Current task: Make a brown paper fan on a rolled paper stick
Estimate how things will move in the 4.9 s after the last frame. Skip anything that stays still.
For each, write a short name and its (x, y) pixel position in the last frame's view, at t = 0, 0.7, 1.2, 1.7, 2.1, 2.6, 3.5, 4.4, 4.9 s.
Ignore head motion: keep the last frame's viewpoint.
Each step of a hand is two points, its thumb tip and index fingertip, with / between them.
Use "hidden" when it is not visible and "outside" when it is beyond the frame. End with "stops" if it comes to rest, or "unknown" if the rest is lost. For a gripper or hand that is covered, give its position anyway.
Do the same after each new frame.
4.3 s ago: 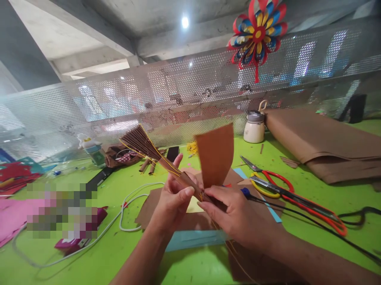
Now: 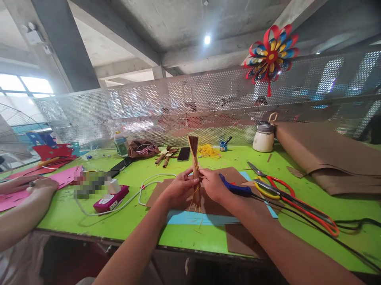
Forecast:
brown pleated paper fan on a rolled stick with yellow string: (195, 164) (196, 163) (191, 162) (192, 160) (195, 160) (195, 173) (194, 174) (197, 174) (202, 173)
left hand: (200, 182)/(202, 168) (195, 177)/(200, 168) (190, 173)/(196, 165) (192, 174)/(197, 168) (192, 174)/(198, 169) (197, 179)/(197, 180) (191, 167)/(199, 164) (194, 170)/(205, 166) (197, 170)/(208, 167)
right hand: (202, 179)/(191, 176) (207, 163)/(208, 162) (217, 153)/(217, 165) (200, 172)/(197, 171) (204, 166)/(202, 171) (207, 165)/(210, 174) (200, 168)/(199, 165) (209, 162)/(211, 172) (216, 158)/(217, 165)

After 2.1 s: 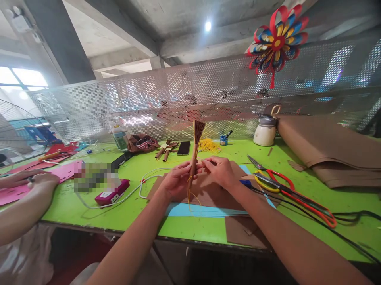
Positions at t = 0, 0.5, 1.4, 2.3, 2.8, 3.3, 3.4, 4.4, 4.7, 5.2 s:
brown pleated paper fan on a rolled stick with yellow string: (195, 154) (195, 167) (193, 168) (197, 168) (201, 167) (198, 168) (198, 168) (202, 168) (204, 166) (204, 164)
left hand: (192, 168)/(198, 163) (196, 173)/(197, 174) (190, 161)/(198, 158) (194, 164)/(205, 160) (197, 164)/(208, 161) (194, 161)/(206, 163) (194, 161)/(206, 163) (197, 162)/(210, 165) (205, 166)/(213, 168) (200, 164)/(206, 162)
right hand: (203, 160)/(202, 165) (207, 159)/(209, 168) (200, 162)/(199, 159) (209, 156)/(211, 165) (216, 152)/(216, 159) (206, 161)/(206, 164) (206, 160)/(206, 164) (208, 161)/(208, 165) (210, 162)/(209, 166) (221, 142)/(225, 153)

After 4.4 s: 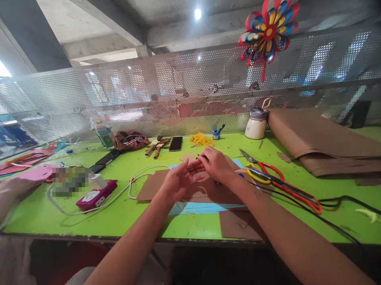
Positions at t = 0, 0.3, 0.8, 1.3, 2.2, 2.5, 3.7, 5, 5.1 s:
brown pleated paper fan on a rolled stick with yellow string: (193, 165) (196, 163) (196, 161) (190, 167) (193, 166) (186, 159) (190, 143) (186, 143) (187, 142)
left hand: (189, 159)/(202, 161) (197, 163)/(206, 164) (192, 161)/(198, 158) (196, 167)/(198, 165) (189, 176)/(186, 177) (188, 167)/(186, 167) (198, 149)/(199, 150) (190, 155)/(196, 151) (189, 155)/(194, 151)
right hand: (201, 157)/(200, 162) (202, 158)/(202, 162) (213, 137)/(218, 149) (246, 191)/(243, 192) (205, 181)/(204, 182) (196, 208)/(199, 204) (185, 171)/(188, 168) (197, 175)/(190, 163) (194, 179)/(186, 165)

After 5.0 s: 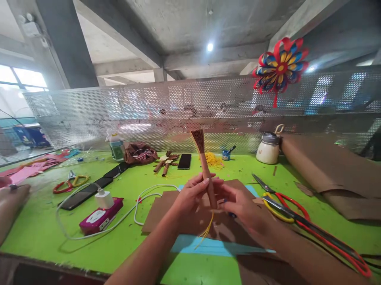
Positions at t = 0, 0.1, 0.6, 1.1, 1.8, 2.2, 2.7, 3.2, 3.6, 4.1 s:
brown pleated paper fan on a rolled stick with yellow string: (205, 167) (206, 166) (210, 171) (206, 173) (205, 167) (217, 163) (208, 160) (210, 158) (215, 160) (208, 162)
left hand: (210, 181)/(214, 176) (209, 181)/(214, 176) (208, 179)/(219, 177) (209, 179)/(214, 180) (212, 179)/(213, 178) (222, 187)/(220, 183) (214, 181)/(216, 179) (218, 188)/(220, 180) (220, 188)/(223, 181) (213, 181)/(216, 178)
right hand: (217, 205)/(208, 189) (214, 210)/(204, 192) (217, 200)/(210, 205) (220, 200)/(209, 206) (222, 206)/(224, 207) (222, 204)/(221, 206) (225, 200)/(225, 205) (225, 199)/(224, 203) (222, 205)/(224, 206) (225, 216)/(222, 214)

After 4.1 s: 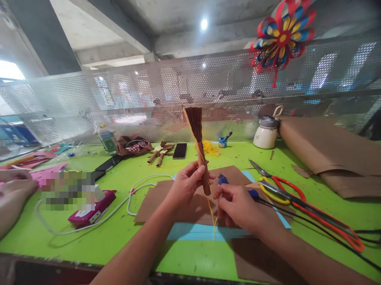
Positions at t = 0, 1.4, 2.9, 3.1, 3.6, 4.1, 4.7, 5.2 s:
brown pleated paper fan on a rolled stick with yellow string: (199, 149) (192, 152) (193, 150) (193, 150) (196, 153) (196, 148) (192, 145) (189, 142)
left hand: (205, 169)/(208, 165) (197, 165)/(202, 162) (195, 162)/(200, 160) (195, 163)/(201, 160) (200, 166)/(205, 166) (203, 170)/(204, 168) (200, 169)/(201, 164) (198, 169)/(199, 164)
right hand: (218, 203)/(215, 201) (216, 204)/(211, 205) (209, 218)/(206, 218) (207, 215)/(204, 215) (203, 207)/(200, 203) (205, 203)/(203, 201) (199, 213)/(207, 226) (197, 223)/(206, 230)

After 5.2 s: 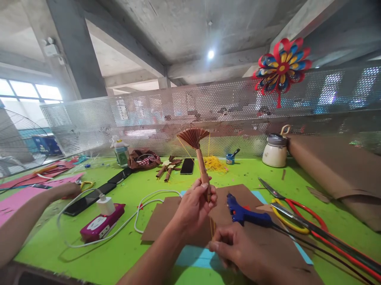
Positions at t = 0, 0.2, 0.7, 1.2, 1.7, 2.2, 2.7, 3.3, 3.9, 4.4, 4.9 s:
brown pleated paper fan on a rolled stick with yellow string: (200, 158) (201, 158) (202, 157) (202, 157) (202, 156) (203, 156) (212, 155) (210, 157) (208, 160) (207, 160) (204, 159)
left hand: (209, 186)/(209, 181) (209, 186)/(211, 181) (210, 186)/(212, 181) (209, 185)/(212, 179) (211, 184)/(212, 180) (211, 184)/(211, 183) (217, 190)/(217, 190) (212, 187)/(215, 187) (211, 186)/(213, 188) (212, 185)/(212, 189) (209, 184)/(210, 186)
right hand: (207, 245)/(216, 254) (206, 250)/(215, 258) (214, 269)/(217, 272) outside outside (227, 231)/(229, 240) (224, 151)/(227, 151) (233, 156)/(232, 160) (223, 168)/(223, 174) (218, 172)/(219, 178) (226, 166)/(224, 167)

